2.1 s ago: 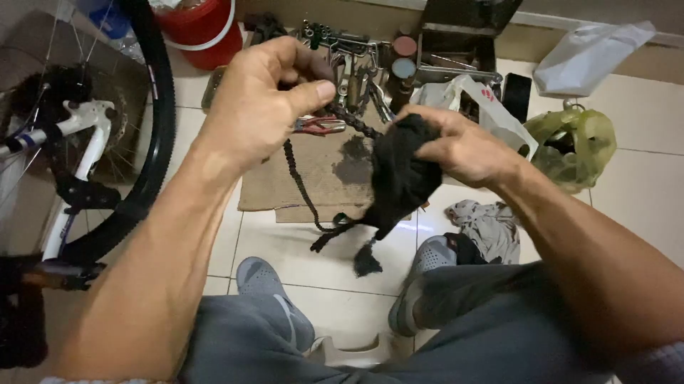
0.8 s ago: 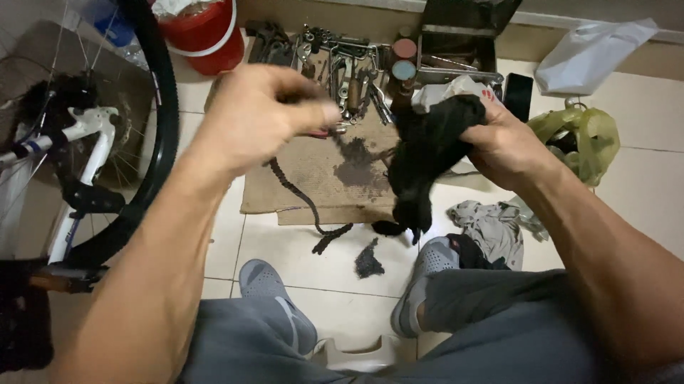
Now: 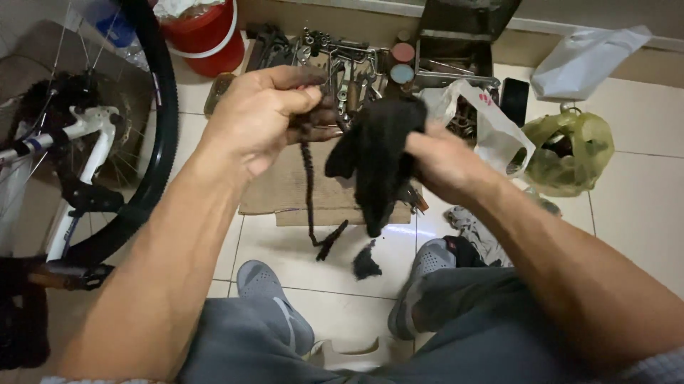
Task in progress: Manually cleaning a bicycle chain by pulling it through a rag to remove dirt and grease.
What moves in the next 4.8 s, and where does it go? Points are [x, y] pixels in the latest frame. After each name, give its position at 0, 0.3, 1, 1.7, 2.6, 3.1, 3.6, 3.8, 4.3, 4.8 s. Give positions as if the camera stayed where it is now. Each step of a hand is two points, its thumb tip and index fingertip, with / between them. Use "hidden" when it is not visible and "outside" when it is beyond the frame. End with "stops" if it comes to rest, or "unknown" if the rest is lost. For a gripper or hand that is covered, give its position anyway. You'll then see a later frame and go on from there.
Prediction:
bicycle chain: [305, 133] [342, 251] [304, 87] [351, 127] [337, 131] [341, 129] [341, 130] [337, 118] [342, 116] [316, 96]
black rag: [379, 151] [335, 143] [374, 162] [403, 143] [390, 169] [383, 157] [378, 171] [369, 165] [365, 169] [381, 161]
left hand: [317, 97]/[329, 77] [328, 91]/[323, 53] [313, 90]/[298, 58] [341, 129]/[350, 131] [320, 111]/[325, 132] [325, 117]/[326, 143] [333, 113]/[334, 134] [326, 102]/[327, 129] [331, 93]/[330, 126] [295, 68]/[294, 103]
right hand: [383, 137]/[380, 141] [338, 133]/[329, 115] [372, 154]/[371, 158] [407, 137]/[398, 114] [400, 160]/[397, 163] [407, 156]/[382, 138] [388, 163]/[369, 155] [372, 151]/[353, 136] [373, 145]/[361, 138] [390, 151]/[390, 138]

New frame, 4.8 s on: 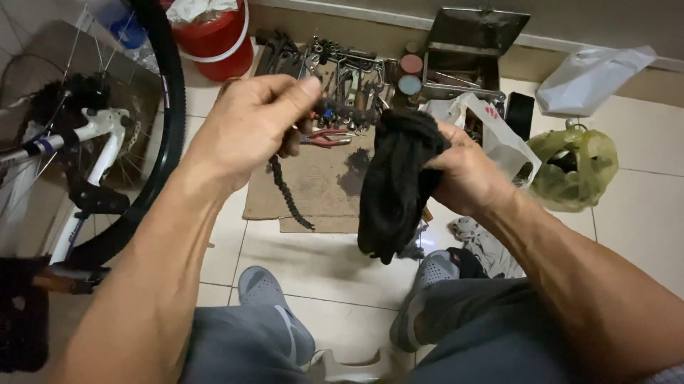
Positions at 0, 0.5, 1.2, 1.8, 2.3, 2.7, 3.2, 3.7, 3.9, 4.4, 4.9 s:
bicycle chain: [337, 111] [366, 131] [355, 194] [303, 205] [332, 121] [302, 203] [333, 112] [329, 106] [324, 106] [319, 105] [341, 127]
black rag: [398, 176] [403, 160] [383, 142] [364, 176] [378, 188] [367, 160] [380, 172] [376, 170] [372, 157] [367, 165] [404, 161]
left hand: [318, 83]/[315, 117] [368, 132]/[371, 141] [370, 111]/[369, 125] [360, 100]/[350, 121] [323, 74]/[284, 123] [348, 90]/[330, 131] [321, 72]/[299, 124] [309, 57]/[295, 110] [302, 69]/[305, 109] [294, 52]/[278, 109] [323, 119]/[325, 127]
right hand: [407, 167]/[407, 154] [436, 153]/[449, 135] [386, 165]/[371, 112] [365, 167]/[358, 156] [375, 184]/[361, 160] [360, 152]/[353, 132] [371, 156]/[362, 148] [370, 173]/[364, 155] [364, 176]/[379, 155] [370, 175]/[372, 158] [400, 162]/[390, 147]

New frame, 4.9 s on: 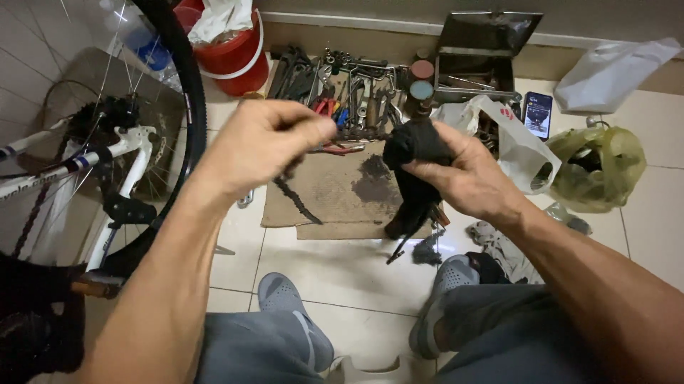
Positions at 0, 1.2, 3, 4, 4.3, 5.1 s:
bicycle chain: [351, 134] [349, 131] [314, 171] [290, 142] [323, 108] [363, 83]
black rag: [413, 165] [373, 179] [378, 158] [372, 169] [369, 162] [412, 122]
left hand: [332, 128]/[335, 135] [345, 112]/[354, 124] [347, 102]/[328, 112] [300, 33]/[293, 73] [337, 53]/[324, 91] [379, 104]/[379, 91]
right hand: [409, 166]/[399, 152] [373, 177]/[361, 166] [373, 165]/[372, 142] [367, 159]/[357, 133] [358, 153]/[352, 141] [398, 110]/[394, 87]

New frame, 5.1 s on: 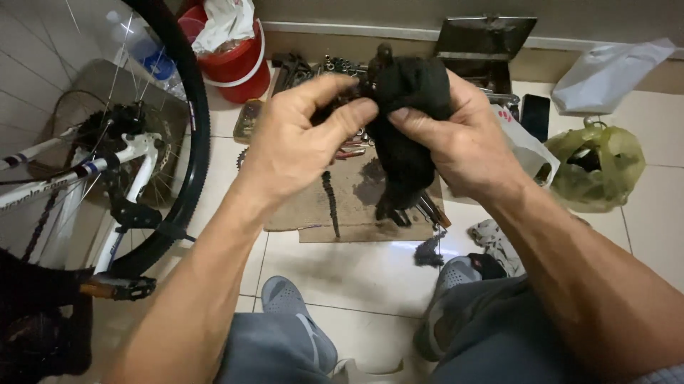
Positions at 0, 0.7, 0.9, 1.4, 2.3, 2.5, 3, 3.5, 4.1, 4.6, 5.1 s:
bicycle chain: [358, 87] [346, 97] [337, 69] [334, 69] [323, 87] [354, 62] [311, 95] [301, 114] [293, 85] [323, 80] [325, 89]
black rag: [406, 123] [365, 176] [356, 173] [355, 180] [353, 207] [355, 153] [350, 216] [379, 152] [351, 195] [376, 167] [420, 128]
left hand: [373, 106]/[374, 94] [353, 60]/[346, 92] [324, 24]/[325, 59] [304, 23]/[317, 48] outside/[307, 10] [337, 9]/[351, 16] [326, 0]/[326, 20] [279, 8]/[241, 62] outside/[215, 47] [289, 46]/[317, 59] [325, 66]/[323, 75]
right hand: [392, 111]/[388, 90] [357, 169]/[360, 164] [341, 173]/[335, 153] [356, 176]/[357, 181] [343, 214]/[332, 202] [337, 165]/[333, 137] [335, 217]/[325, 201] [373, 176]/[353, 155] [339, 195]/[336, 190] [361, 177]/[355, 164] [410, 113]/[407, 94]

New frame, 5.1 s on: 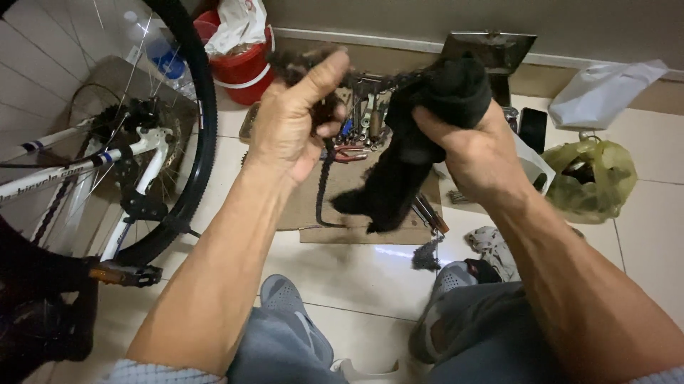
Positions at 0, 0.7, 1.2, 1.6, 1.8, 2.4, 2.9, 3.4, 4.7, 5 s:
bicycle chain: [337, 87] [330, 101] [331, 97] [332, 76] [335, 70] [341, 40] [358, 61] [346, 25] [371, 41] [375, 74]
black rag: [422, 128] [410, 139] [418, 136] [396, 144] [389, 155] [384, 151] [375, 189] [371, 176] [424, 165] [406, 168]
left hand: [340, 65]/[335, 75] [384, 124]/[371, 124] [374, 126]/[361, 125] [382, 89]/[369, 108] [386, 91]/[365, 118] [390, 71]/[373, 95] [368, 22]/[306, 60] [382, 44]/[335, 85] [406, 54]/[395, 52] [439, 114]/[425, 102]
right hand: [414, 113]/[411, 97] [393, 127]/[386, 122] [401, 138]/[394, 127] [380, 131]/[375, 114] [374, 150]/[366, 130] [388, 144]/[385, 115] [366, 184]/[363, 174] [370, 171]/[366, 162] [418, 149]/[423, 135] [399, 171]/[394, 182]

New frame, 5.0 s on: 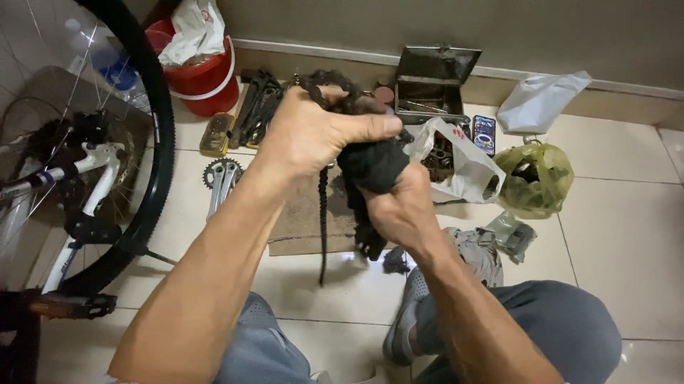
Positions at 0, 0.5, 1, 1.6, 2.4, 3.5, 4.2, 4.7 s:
bicycle chain: [337, 87] [355, 102] [322, 58] [330, 64] [322, 73] [361, 114] [348, 89] [328, 75]
black rag: [372, 176] [374, 166] [357, 208] [364, 198] [382, 197] [384, 185] [386, 169] [384, 215]
left hand: [399, 124]/[386, 114] [378, 112]/[358, 117] [336, 58]/[343, 84] [353, 70]/[354, 101] [318, 51]/[321, 60] [386, 144]/[370, 129] [372, 110]/[370, 110] [348, 92]/[337, 112]
right hand: [366, 180]/[361, 190] [371, 173]/[359, 161] [349, 209]/[341, 199] [358, 195]/[354, 194] [377, 173]/[375, 164] [373, 178]/[369, 170] [374, 160]/[373, 139] [374, 215]/[369, 198]

